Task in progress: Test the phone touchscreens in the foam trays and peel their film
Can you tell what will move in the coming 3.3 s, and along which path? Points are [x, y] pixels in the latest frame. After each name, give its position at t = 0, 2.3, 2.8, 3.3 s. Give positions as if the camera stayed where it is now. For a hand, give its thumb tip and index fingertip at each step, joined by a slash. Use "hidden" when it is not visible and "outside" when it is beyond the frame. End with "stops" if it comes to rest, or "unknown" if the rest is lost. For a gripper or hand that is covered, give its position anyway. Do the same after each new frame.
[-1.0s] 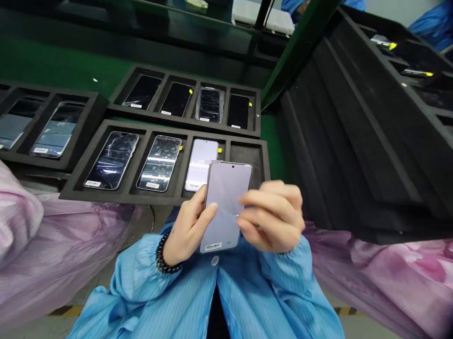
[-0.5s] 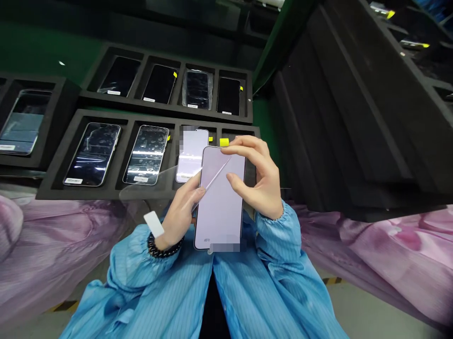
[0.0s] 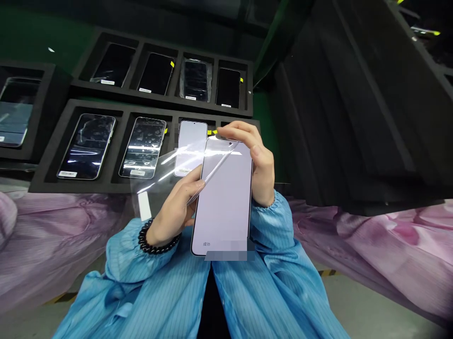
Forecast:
smartphone with yellow tab: [224, 198] [220, 189] [224, 180] [224, 185]
clear protective film with yellow tab: [173, 174] [220, 189] [225, 178] [203, 185]
left hand: [209, 177]/[223, 167] [203, 180]/[214, 168] [210, 178]/[218, 168] [210, 173]/[215, 164]
right hand: [252, 143]/[217, 136] [239, 215]/[225, 230] [204, 202]/[218, 211] [221, 232]/[218, 222]

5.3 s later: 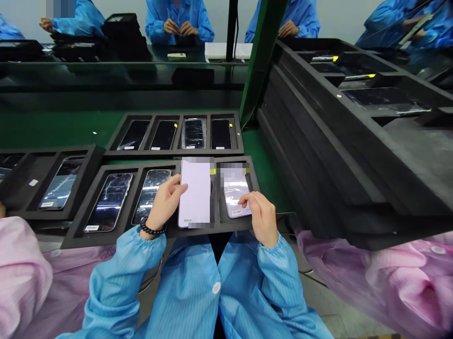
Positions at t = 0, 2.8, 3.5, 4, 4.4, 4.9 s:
smartphone with yellow tab: [195, 192] [217, 238] [212, 235] [213, 236] [213, 237] [193, 210]
clear protective film with yellow tab: [195, 192] [184, 220] [170, 220] [199, 234] [168, 231] [191, 211]
left hand: [191, 187]/[186, 191] [202, 216]/[210, 206] [194, 214]/[200, 229] unknown
right hand: [251, 196]/[239, 207] [228, 182]/[204, 193] [209, 178]/[195, 184] [204, 230]/[203, 228] [202, 244]/[186, 225] [235, 235]/[209, 207]

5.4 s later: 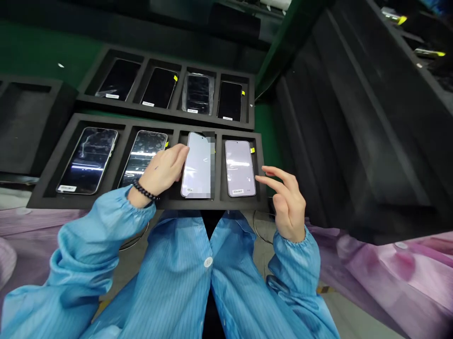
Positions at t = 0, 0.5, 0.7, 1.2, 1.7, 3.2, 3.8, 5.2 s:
left hand: [186, 150]/[185, 159] [176, 218]/[182, 189] [180, 217]/[186, 189] [179, 216]/[183, 187] [180, 217]/[185, 187] [180, 217]/[184, 186] [182, 190]/[182, 157] [203, 184]/[210, 167]
right hand: [276, 193]/[257, 178] [244, 204]/[236, 188] [242, 205]/[234, 191] [242, 208]/[238, 185] [241, 207]/[234, 187] [241, 206]/[239, 182] [240, 178]/[254, 153] [254, 183]/[249, 169]

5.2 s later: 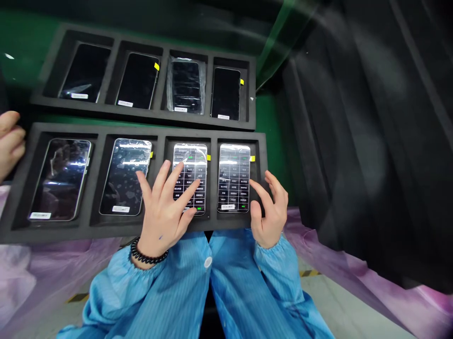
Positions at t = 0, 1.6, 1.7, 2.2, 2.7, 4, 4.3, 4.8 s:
smartphone with yellow tab: [234, 178] [234, 178] [234, 178] [264, 171] stops
smartphone with yellow tab: [190, 178] [190, 178] [190, 178] [222, 183] [208, 185] stops
black foam tray with four slots: [157, 179] [158, 182] [158, 183] [194, 194] [179, 196] stops
left hand: [195, 208]/[202, 183] [47, 169]/[34, 141] [43, 178]/[36, 155] [103, 215]/[62, 192] [131, 199]/[68, 180] [84, 259]/[102, 239] [36, 236]/[48, 192] [65, 263]/[107, 235]
right hand: [255, 199]/[249, 181] [161, 232]/[154, 227] [168, 226]/[163, 221] [227, 232]/[219, 225] [193, 194]/[185, 188] [175, 222]/[168, 218] [170, 192]/[166, 162] [167, 230]/[176, 224]

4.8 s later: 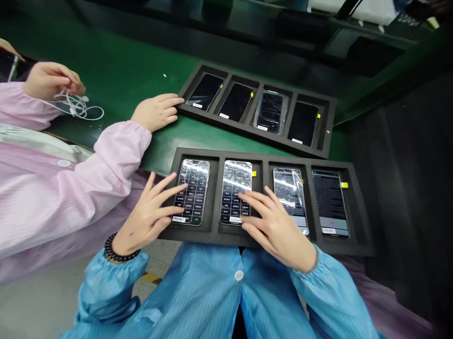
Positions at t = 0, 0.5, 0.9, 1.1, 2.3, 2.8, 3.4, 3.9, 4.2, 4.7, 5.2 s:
left hand: [173, 217]/[188, 209] [182, 194]/[192, 168] [187, 188]/[193, 167] [182, 181]/[186, 159] [187, 164]/[192, 149] [180, 171]/[189, 155] [185, 195]/[195, 171] stops
right hand: [241, 223]/[240, 221] [241, 185]/[237, 172] [245, 183]/[243, 168] [255, 174]/[250, 165] [250, 169]/[246, 159] [247, 183]/[240, 170] [234, 203]/[227, 191] [240, 230]/[231, 216] [256, 229]/[245, 217] [244, 200]/[238, 186] [254, 173]/[253, 161]

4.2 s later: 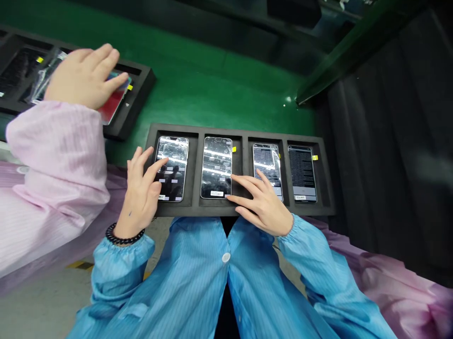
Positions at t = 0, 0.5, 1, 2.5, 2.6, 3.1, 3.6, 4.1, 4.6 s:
left hand: [158, 181]/[170, 158] [159, 181]/[170, 159] [157, 181]/[170, 158] [153, 171]/[146, 148] [153, 171]/[146, 148] [141, 171]/[141, 147] [143, 172]/[143, 147] [141, 172]/[141, 147] [138, 171]/[141, 147]
right hand: [236, 206]/[227, 197] [223, 180]/[217, 168] [231, 153]/[230, 142] [185, 162]/[178, 155] [184, 166]/[177, 158] [167, 179]/[157, 169] [188, 188]/[179, 175] [161, 207]/[154, 196] [188, 211]/[181, 198]

